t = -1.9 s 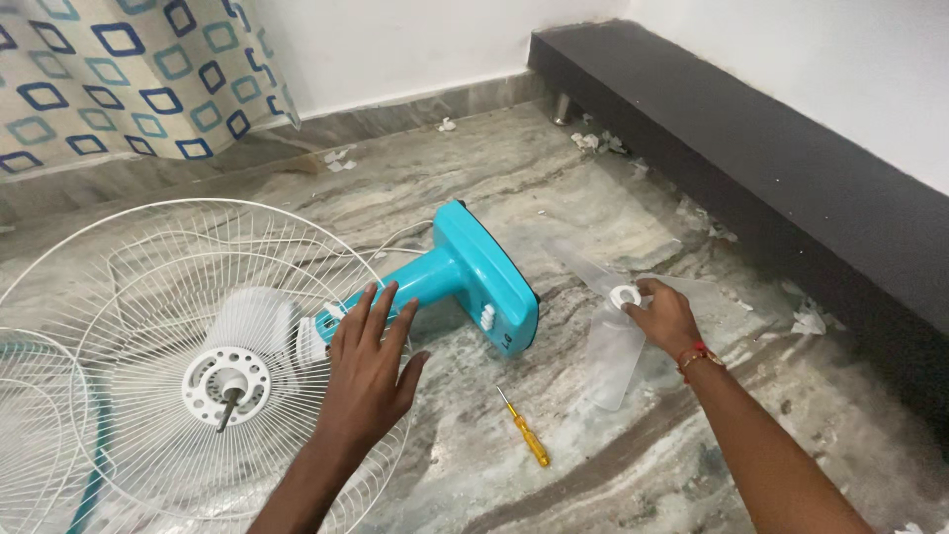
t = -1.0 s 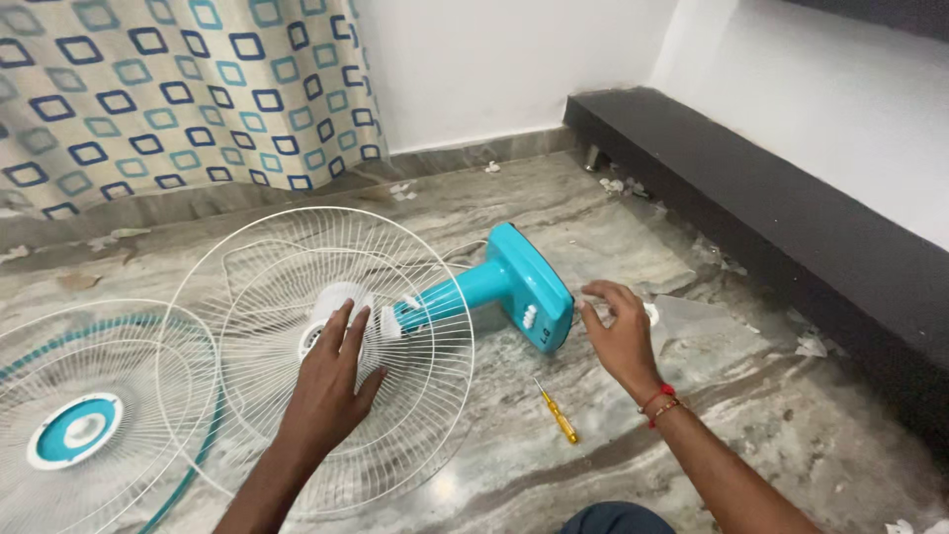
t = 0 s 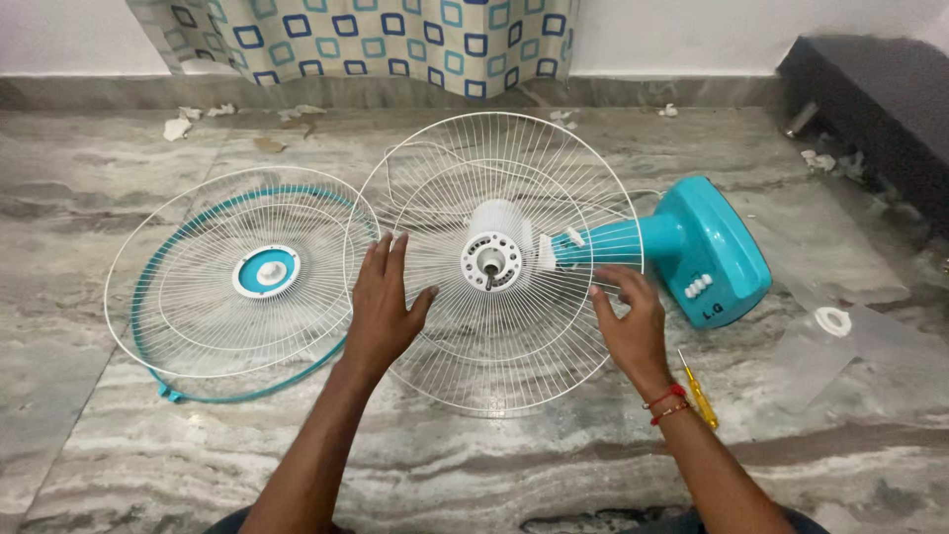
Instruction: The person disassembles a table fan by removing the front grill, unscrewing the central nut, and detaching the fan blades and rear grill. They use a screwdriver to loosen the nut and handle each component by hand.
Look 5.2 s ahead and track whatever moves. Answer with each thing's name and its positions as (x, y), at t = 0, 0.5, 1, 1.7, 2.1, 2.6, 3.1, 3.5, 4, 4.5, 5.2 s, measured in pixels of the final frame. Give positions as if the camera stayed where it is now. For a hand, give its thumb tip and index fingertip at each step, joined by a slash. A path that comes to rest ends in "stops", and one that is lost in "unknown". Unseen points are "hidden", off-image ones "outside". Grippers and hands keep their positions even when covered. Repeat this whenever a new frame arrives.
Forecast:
white wire rear fan grill: (491, 263) (491, 263) (491, 265) (491, 267) (488, 281) (484, 291) (483, 290) (484, 286) (481, 275) (483, 272) (481, 264)
teal fan body with white motor: (630, 240) (630, 240) (630, 240) (628, 247) (625, 247) (621, 246) (620, 246) (623, 246) (626, 241) (625, 242) (603, 229)
left hand: (436, 290)/(402, 235) (415, 284)/(360, 233) (402, 283)/(333, 266) (387, 290)/(342, 268) (383, 295)/(341, 282) (350, 303)/(357, 306) (342, 295)/(357, 302) (345, 288)/(359, 293) stops
right hand: (592, 289)/(596, 272) (603, 289)/(623, 260) (600, 306)/(645, 262) (622, 315)/(635, 271) (614, 314)/(627, 284) (616, 315)/(622, 287) (627, 292)/(659, 262) (706, 285)/(746, 235) (695, 281)/(740, 239) (684, 288)/(731, 247) (672, 283)/(708, 232)

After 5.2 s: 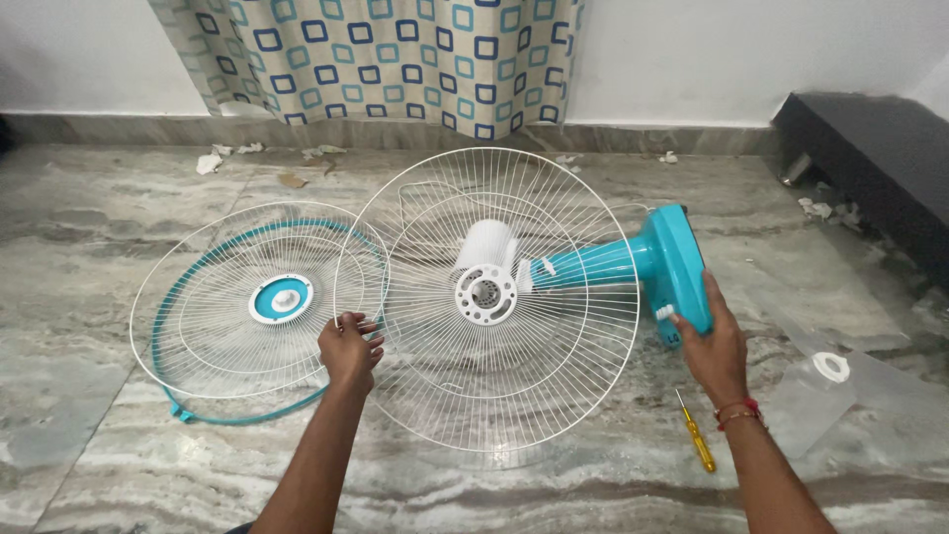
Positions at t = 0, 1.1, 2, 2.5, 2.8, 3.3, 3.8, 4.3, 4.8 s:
translucent three-blade fan propeller: (827, 369) (827, 369) (827, 369) (827, 369) (827, 369) (827, 369) (830, 367) (832, 371) (854, 377)
white wire rear fan grill: (486, 295) (499, 279) (517, 263) (515, 252) (513, 247) (519, 241) stops
left hand: (348, 314)/(362, 319) (366, 308)/(382, 318) (387, 306)/(379, 278) (388, 302)/(382, 278) (389, 300)/(381, 274) (394, 295)/(390, 268) (401, 296)/(390, 266) stops
right hand: (674, 319)/(709, 270) (626, 342)/(630, 311) (687, 331)/(680, 320) (782, 373)/(784, 363) (822, 391)/(824, 382) (815, 411)/(858, 416) (763, 398)/(853, 420) (776, 409)/(869, 422) (801, 415)/(853, 414)

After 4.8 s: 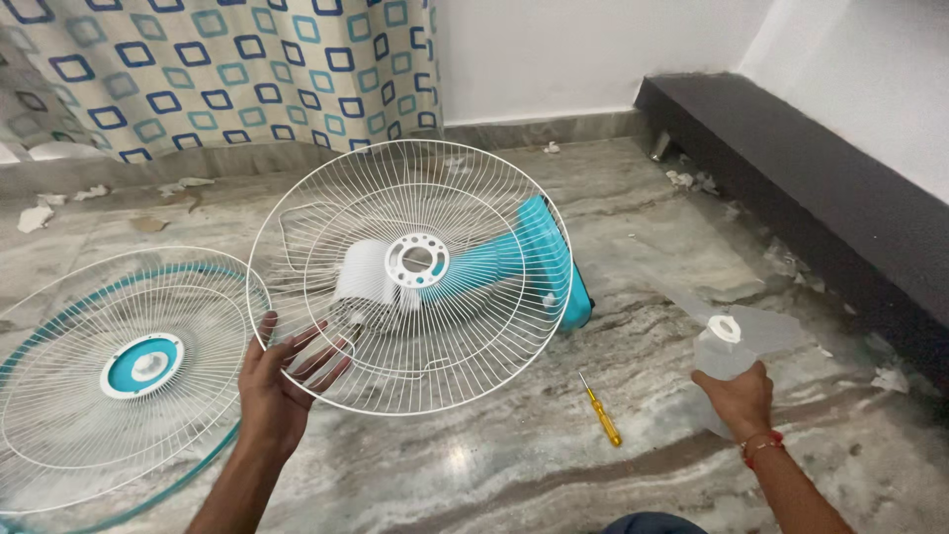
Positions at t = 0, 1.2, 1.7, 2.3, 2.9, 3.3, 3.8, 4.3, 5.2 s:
translucent three-blade fan propeller: (722, 335) (602, 229) (443, 270) (412, 285) (416, 278) (424, 279) (498, 234) (617, 207) (715, 282)
white wire rear fan grill: (417, 261) (428, 280) (427, 285) (433, 297) (434, 290) (441, 291) (511, 252) (630, 227) (729, 297)
left hand: (290, 345)/(270, 313) (294, 359)/(272, 330) (293, 359)/(271, 329) (300, 363)/(279, 332) (294, 358)/(278, 330) (273, 340)/(296, 322) (265, 343)/(311, 317) (338, 356)/(341, 327) (344, 357)/(346, 331)
right hand: (694, 374)/(733, 364) (605, 305)/(633, 250) (474, 342)/(500, 265) (436, 355)/(476, 274) (583, 295)/(605, 287) (601, 312)/(580, 320) (675, 291)/(648, 304) (801, 290)/(771, 299) (823, 397)/(806, 398)

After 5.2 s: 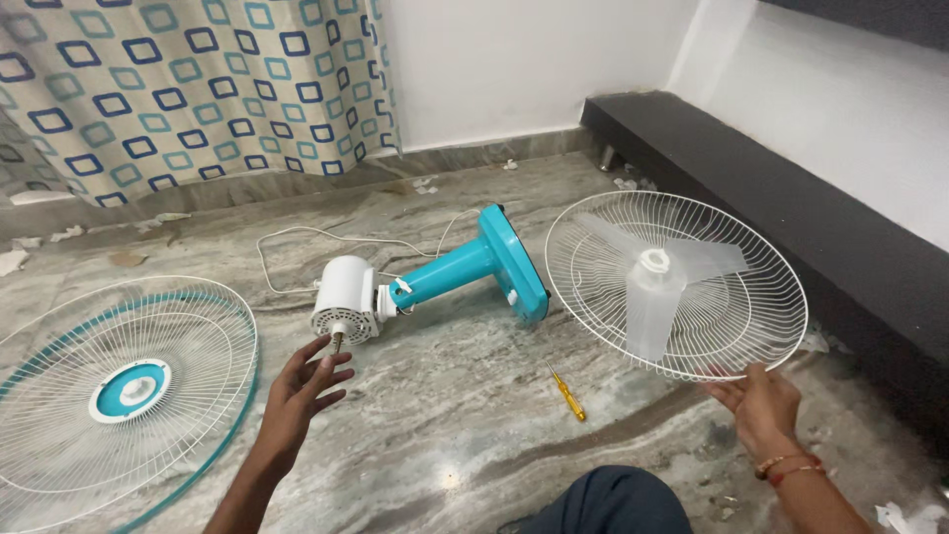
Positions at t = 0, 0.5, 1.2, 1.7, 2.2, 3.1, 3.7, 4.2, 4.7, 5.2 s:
translucent three-blade fan propeller: (654, 270) (642, 305) (638, 312) stops
white wire rear fan grill: (669, 283) (658, 317) stops
left hand: (327, 359)/(327, 338) (320, 359)/(323, 337) (324, 362)/(320, 342) (315, 359)/(309, 340) (318, 360)/(315, 343) (317, 361)/(312, 344) (314, 359)/(310, 343) (317, 361)/(312, 343) (331, 355)/(303, 322) (378, 313)/(345, 272)
right hand: (750, 362)/(738, 365) (705, 396)/(699, 397) (706, 404)/(743, 441) (633, 322)/(645, 324) (516, 359)/(518, 344) (547, 383)/(549, 363) (548, 383)/(550, 360) (515, 365)/(529, 346) (517, 299)/(544, 263) (521, 301)/(540, 259)

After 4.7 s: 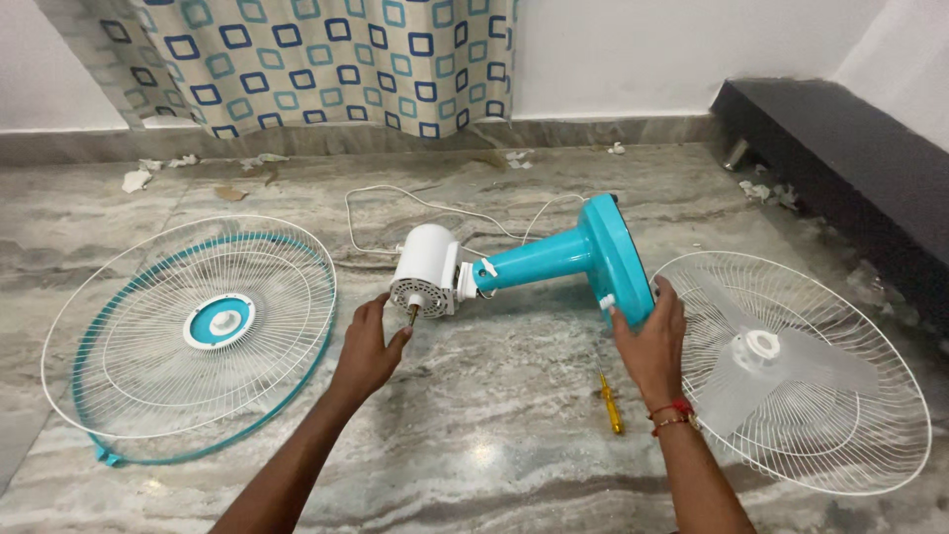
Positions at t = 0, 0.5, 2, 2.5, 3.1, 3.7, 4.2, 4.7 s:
left hand: (408, 330)/(385, 292) (458, 293)/(431, 245) (379, 365)/(340, 314) (301, 383)/(296, 384) (310, 387)/(296, 393) (401, 349)/(378, 306) (412, 363)/(390, 317) (365, 362)/(378, 313)
right hand: (616, 309)/(657, 274) (618, 311)/(651, 268) (592, 327)/(615, 292) (607, 342)/(624, 282) (601, 327)/(619, 271) (609, 337)/(612, 311) (561, 394)/(561, 373) (607, 378)/(612, 355)

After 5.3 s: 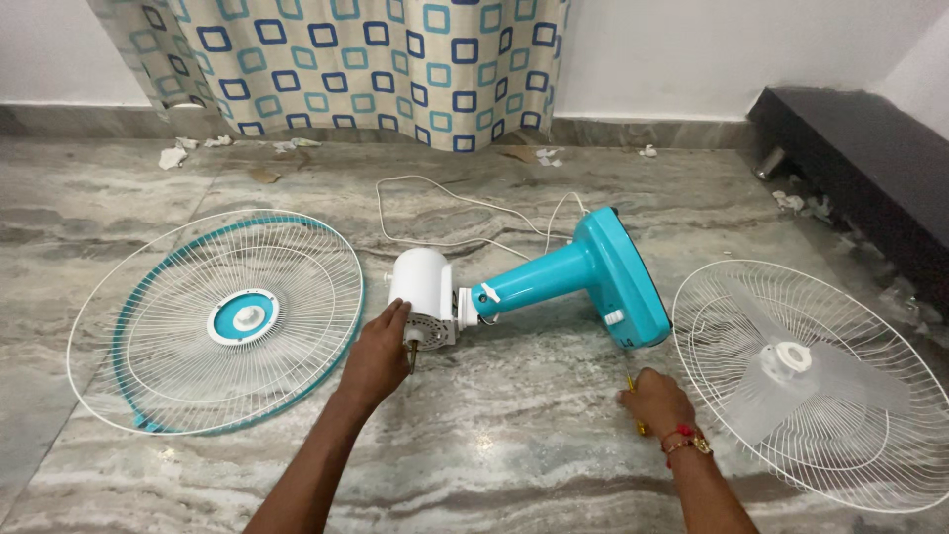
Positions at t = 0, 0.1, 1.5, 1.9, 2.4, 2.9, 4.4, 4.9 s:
teal fan body with white motor: (537, 279) (537, 279) (536, 277) (540, 276) (545, 294) (545, 307) (556, 300) (541, 295)
yellow-handled screwdriver: (635, 402) (635, 402) (639, 294) (628, 315) (645, 334) (655, 326) (672, 287) (629, 300)
left hand: (401, 350)/(405, 303) (412, 345)/(406, 304) (431, 318)/(393, 284) (441, 311)/(401, 275) (445, 319)/(403, 283) (440, 316)/(386, 293) (415, 290)/(390, 319) (404, 279)/(396, 297)
right hand: (620, 396)/(642, 392) (619, 394)/(640, 389) (639, 299)/(651, 286) (619, 323)/(651, 274) (634, 338)/(671, 299) (635, 328)/(676, 304) (643, 292)/(684, 259) (624, 293)/(625, 272)

